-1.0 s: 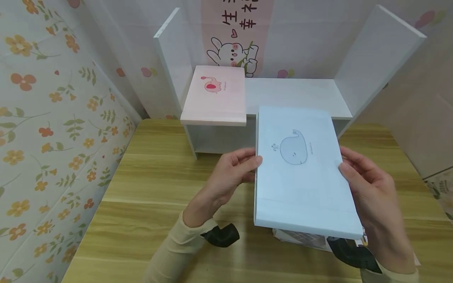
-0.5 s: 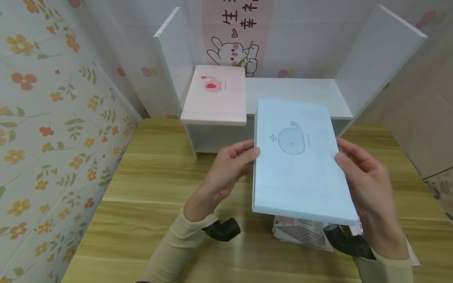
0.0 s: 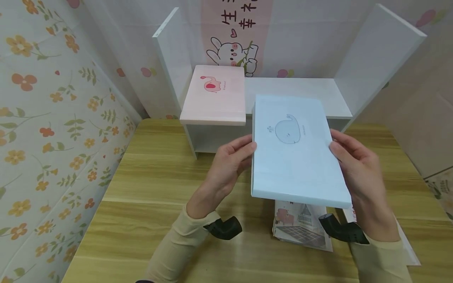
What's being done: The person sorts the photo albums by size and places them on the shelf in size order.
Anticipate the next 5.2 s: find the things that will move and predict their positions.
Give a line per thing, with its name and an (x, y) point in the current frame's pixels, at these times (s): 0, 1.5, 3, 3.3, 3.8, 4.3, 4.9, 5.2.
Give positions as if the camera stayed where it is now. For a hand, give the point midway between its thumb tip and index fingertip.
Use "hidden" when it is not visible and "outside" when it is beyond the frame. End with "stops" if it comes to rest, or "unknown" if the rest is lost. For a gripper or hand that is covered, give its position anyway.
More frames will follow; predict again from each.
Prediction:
light blue whale photo album: (294, 145) (288, 121) (285, 114) (285, 113) (286, 112) (287, 110) (287, 105) (288, 101)
left hand: (258, 141) (253, 130) (256, 129) (257, 137) (258, 135) (258, 133) (261, 127) (263, 124)
right hand: (333, 137) (324, 114) (319, 114) (319, 116) (320, 117) (321, 131) (322, 127) (322, 123)

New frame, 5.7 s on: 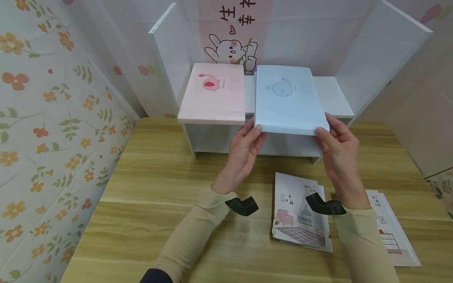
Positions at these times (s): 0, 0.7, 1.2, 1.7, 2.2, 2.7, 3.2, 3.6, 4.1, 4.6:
left hand: (263, 121) (264, 119) (264, 120) (264, 122) (266, 129) (269, 140) (271, 149) (271, 155) (273, 167) (277, 171)
right hand: (323, 122) (324, 120) (324, 119) (325, 120) (325, 131) (326, 149) (322, 166) (322, 186) (327, 205) (328, 219)

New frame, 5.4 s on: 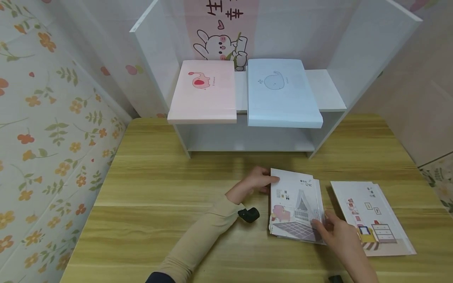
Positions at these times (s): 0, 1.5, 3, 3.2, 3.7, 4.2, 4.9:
white photo album with pink armchair picture: (297, 205) (298, 205) (300, 205) (300, 204) (297, 204) (294, 204) (286, 198)
right hand: (323, 219) (319, 218) (322, 216) (324, 214) (327, 212) (320, 212) (313, 204)

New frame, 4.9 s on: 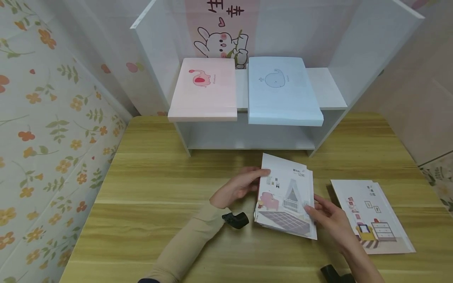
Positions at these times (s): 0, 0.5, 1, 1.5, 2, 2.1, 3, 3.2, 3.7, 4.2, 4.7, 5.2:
white photo album with pink armchair picture: (286, 196) (277, 190) (268, 185) (260, 179) (253, 173) (253, 173) (242, 159) (240, 157) (236, 152) (231, 148) (227, 143) (224, 141)
left hand: (273, 174) (260, 170) (250, 165) (240, 159) (231, 154) (231, 154) (221, 151) (220, 150) (215, 148) (209, 148) (204, 147) (203, 149)
right hand: (313, 202) (303, 194) (295, 189) (286, 181) (279, 174) (279, 174) (267, 160) (265, 157) (260, 152) (254, 148) (250, 143) (247, 141)

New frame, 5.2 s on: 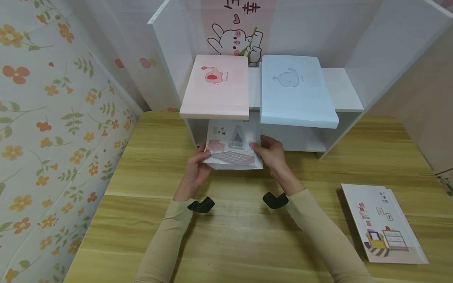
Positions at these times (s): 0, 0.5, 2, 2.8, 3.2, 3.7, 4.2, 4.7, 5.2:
white photo album with pink armchair picture: (234, 139) (233, 137) (229, 140) (228, 137) (227, 134) stops
right hand: (257, 140) (256, 139) (253, 145) (250, 154) (250, 152) (249, 151) stops

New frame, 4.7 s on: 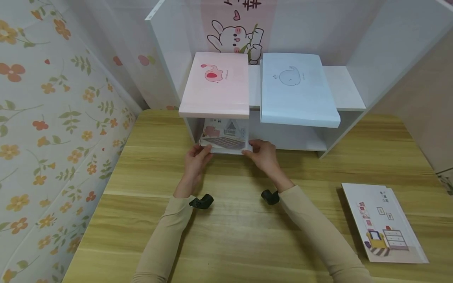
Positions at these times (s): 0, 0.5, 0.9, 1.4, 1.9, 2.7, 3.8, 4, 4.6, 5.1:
left hand: (210, 146) (210, 146) (209, 148) (212, 151) (220, 157) (229, 160) (243, 165) (245, 165) (253, 167) (258, 169)
right hand: (248, 147) (249, 147) (249, 148) (252, 149) (253, 151) (262, 153) (279, 160) (281, 161) (291, 163) (299, 164)

